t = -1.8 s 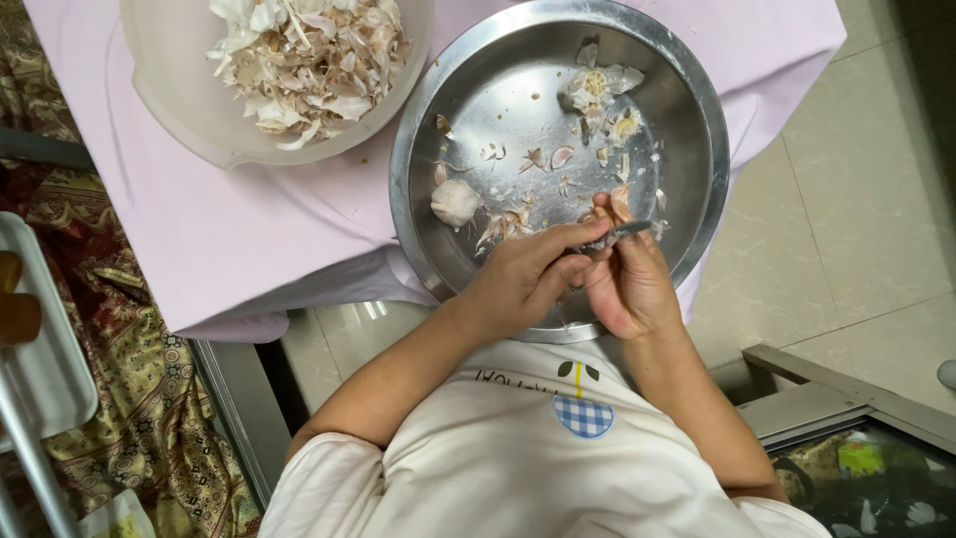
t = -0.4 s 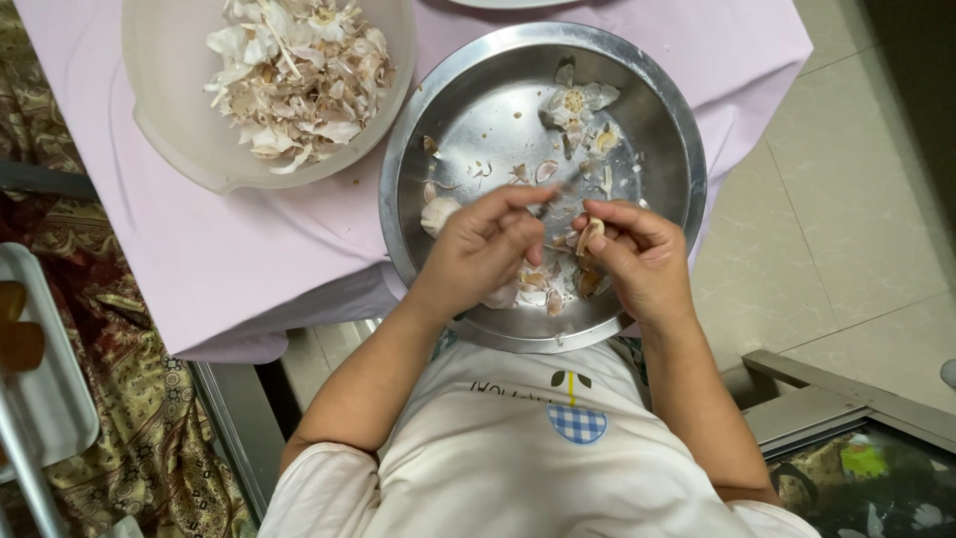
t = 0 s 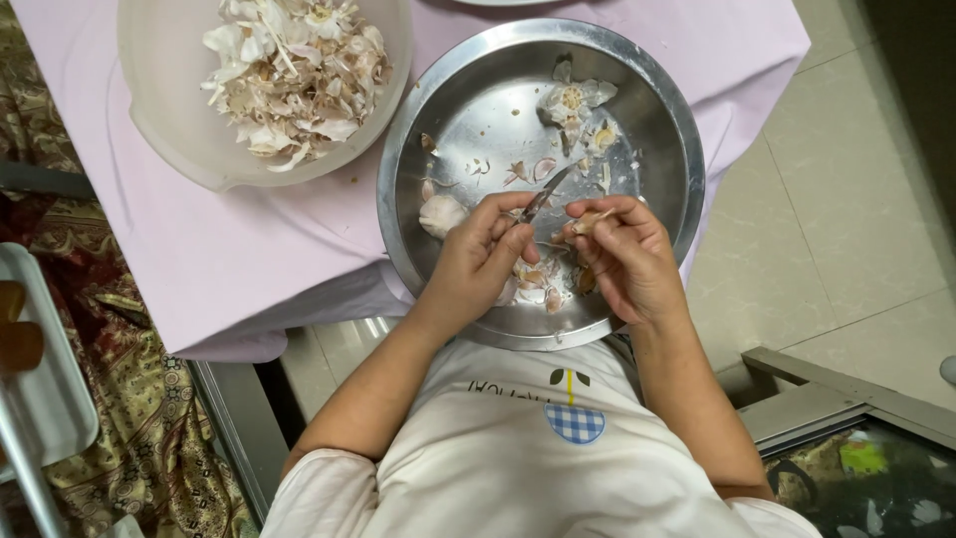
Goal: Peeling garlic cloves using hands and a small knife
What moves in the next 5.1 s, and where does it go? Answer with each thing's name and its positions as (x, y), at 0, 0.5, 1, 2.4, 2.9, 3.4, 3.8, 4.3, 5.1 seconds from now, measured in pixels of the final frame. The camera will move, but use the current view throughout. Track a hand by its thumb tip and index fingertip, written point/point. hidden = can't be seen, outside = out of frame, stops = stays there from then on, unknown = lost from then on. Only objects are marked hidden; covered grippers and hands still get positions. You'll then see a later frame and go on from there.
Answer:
small green-handled knife: (529, 212) (569, 242) (575, 253) (578, 242) (577, 239) (576, 243) (530, 209) (573, 245) (543, 243)
plump garlic clove: (589, 223) (594, 207) (601, 205) (607, 210) (600, 212) (599, 219) (589, 234) (573, 230) (589, 226)
left hand: (527, 230)/(537, 197) (563, 260)/(572, 212) (567, 273)/(577, 226) (572, 257)/(588, 217) (570, 254)/(588, 225) (565, 258)/(581, 232) (529, 220)/(544, 192) (559, 264)/(576, 216) (541, 258)/(543, 208)
right hand: (596, 229)/(597, 205) (568, 248)/(602, 187) (568, 240)/(610, 184) (607, 221)/(620, 211) (607, 226)/(619, 218) (598, 234)/(605, 208) (591, 241)/(593, 217) (577, 233)/(590, 222) (595, 234)/(590, 200)

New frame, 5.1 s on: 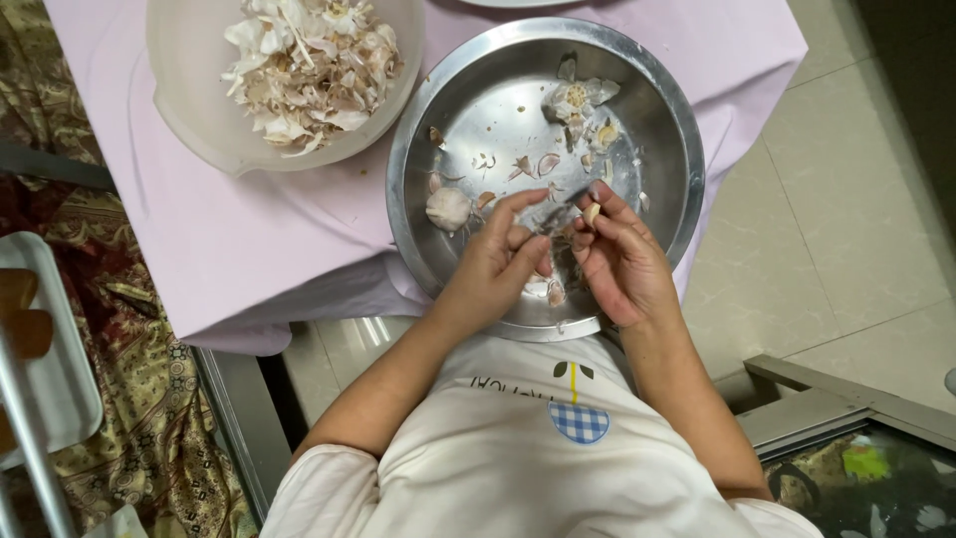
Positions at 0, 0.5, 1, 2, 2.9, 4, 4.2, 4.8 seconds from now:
small green-handled knife: (547, 226) (578, 254) (582, 225) (588, 243) (563, 244) (582, 217) (594, 211) (590, 217)
plump garlic clove: (592, 214) (594, 225) (598, 212) (599, 212) (589, 206) (607, 202) stops
left hand: (545, 241)/(547, 192) (575, 269)/(587, 219) (569, 242)/(586, 215) (576, 257)/(597, 227) (554, 263)/(567, 215) (573, 234)/(597, 179) (580, 231)/(610, 183) (576, 237)/(602, 186)
right hand: (597, 221)/(593, 189) (597, 233)/(601, 212) (610, 213)/(607, 198) (619, 209)/(598, 199) (598, 211)/(602, 188) (617, 212)/(614, 185) (616, 212)/(615, 182) (609, 215)/(611, 187)

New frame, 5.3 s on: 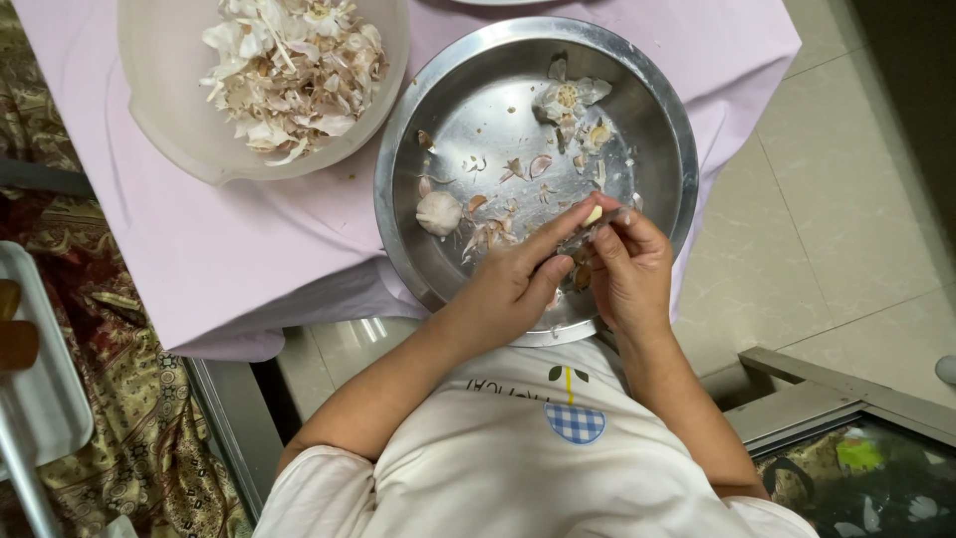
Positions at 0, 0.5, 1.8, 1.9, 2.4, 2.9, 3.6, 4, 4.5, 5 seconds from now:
small green-handled knife: (575, 239) (572, 240) (554, 226) (553, 223) (496, 231) (481, 216) (454, 193) (429, 172) (426, 164) (436, 174)
plump garlic clove: (593, 214) (594, 209) (593, 210) (592, 208) (575, 167) hidden hidden hidden hidden hidden
handful of papery garlic skins: hidden hidden hidden hidden (527, 257) (527, 257) (527, 257) (527, 257) (544, 267) (544, 276)
left hand: (567, 255)/(596, 197) (567, 251)/(593, 197) (545, 238)/(571, 191) (539, 234)/(564, 185) (505, 212)/(518, 173) (483, 205)/(488, 160) (458, 192)/(463, 156) (432, 178)/(438, 141) (423, 177)/(436, 140) (432, 187)/(444, 151)
right hand: (600, 226)/(603, 205) (600, 224)/(602, 203) (608, 216)/(602, 194) (608, 214)/(600, 193) (590, 169)/(587, 140) unknown

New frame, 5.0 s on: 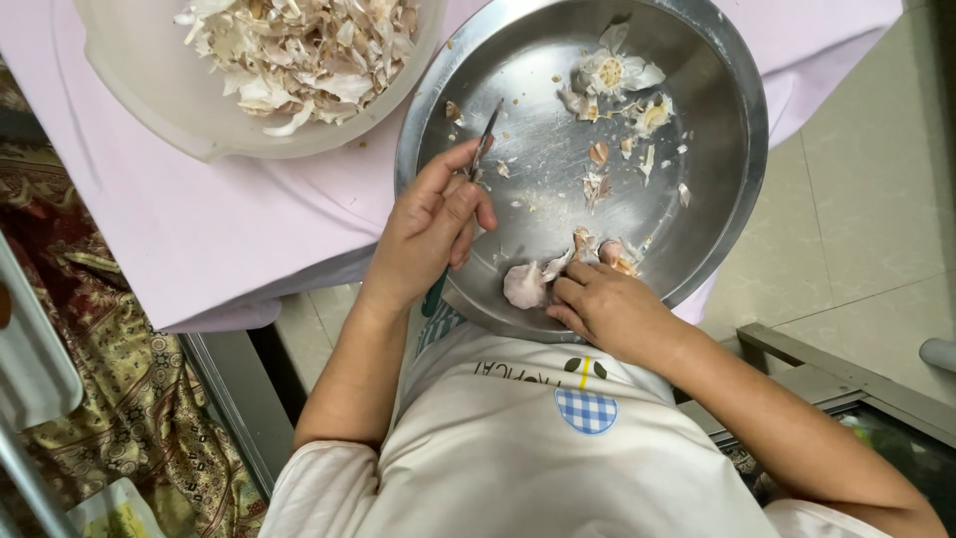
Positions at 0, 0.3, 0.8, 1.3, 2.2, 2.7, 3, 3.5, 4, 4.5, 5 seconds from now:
small green-handled knife: (474, 169) (475, 172) (485, 174) (518, 190) (467, 204) (495, 186) (552, 211) (654, 252) (658, 263) (657, 267) (641, 262)
handful of papery garlic skins: (574, 272) (583, 276) (617, 244) (586, 204) (269, 59) (311, 44) stops
tiny garlic clove: (627, 145) (627, 145) (627, 145) (627, 145) (627, 145) (622, 145) (624, 169) (648, 221) stops
left hand: (469, 186)/(484, 140) (472, 190)/(487, 144) (482, 191)/(499, 147) (527, 223)/(529, 156) (483, 206)/(467, 226) (510, 192)/(512, 138) (549, 217)/(559, 171) (635, 277)/(658, 223) (640, 283)/(671, 235) (636, 283)/(677, 239) (623, 283)/(653, 244)
right hand: (549, 311)/(565, 303) (553, 306)/(574, 308) (602, 207)/(604, 234) (591, 130)/(589, 187) (297, 66)/(280, 67) (615, 152)/(616, 138) (627, 180)/(638, 159) (658, 228)/(666, 216) (658, 237)/(663, 217) (662, 240)/(665, 226) (651, 241)/(660, 237)

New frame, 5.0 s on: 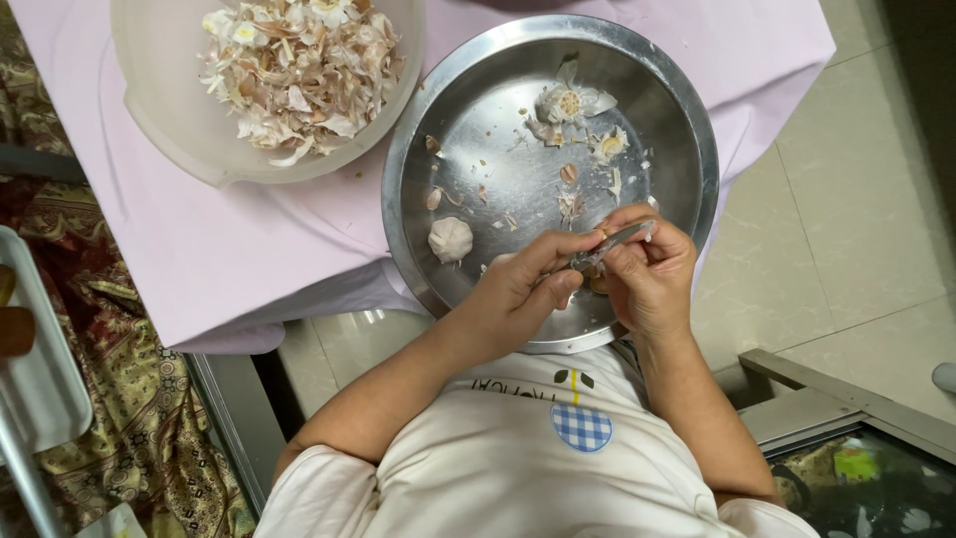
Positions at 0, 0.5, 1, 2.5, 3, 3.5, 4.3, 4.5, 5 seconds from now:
small green-handled knife: (589, 257) (583, 254) (578, 254) (585, 253) (583, 243) (579, 237) (579, 241) (580, 243) (584, 247)
left hand: (574, 276)/(599, 241) (572, 270)/(596, 234) (566, 271)/(588, 241) (576, 270)/(595, 237) (575, 257)/(591, 232) (575, 250)/(590, 223) (570, 260)/(588, 236) (561, 263)/(576, 236) (580, 264)/(598, 222)
right hand: (606, 244)/(615, 241) (600, 238)/(613, 240) (594, 241)/(608, 241) (602, 236)/(609, 233) (598, 237)/(606, 234) (604, 224)/(609, 214) (610, 233)/(612, 217) (621, 226)/(621, 212) (614, 233)/(620, 217)

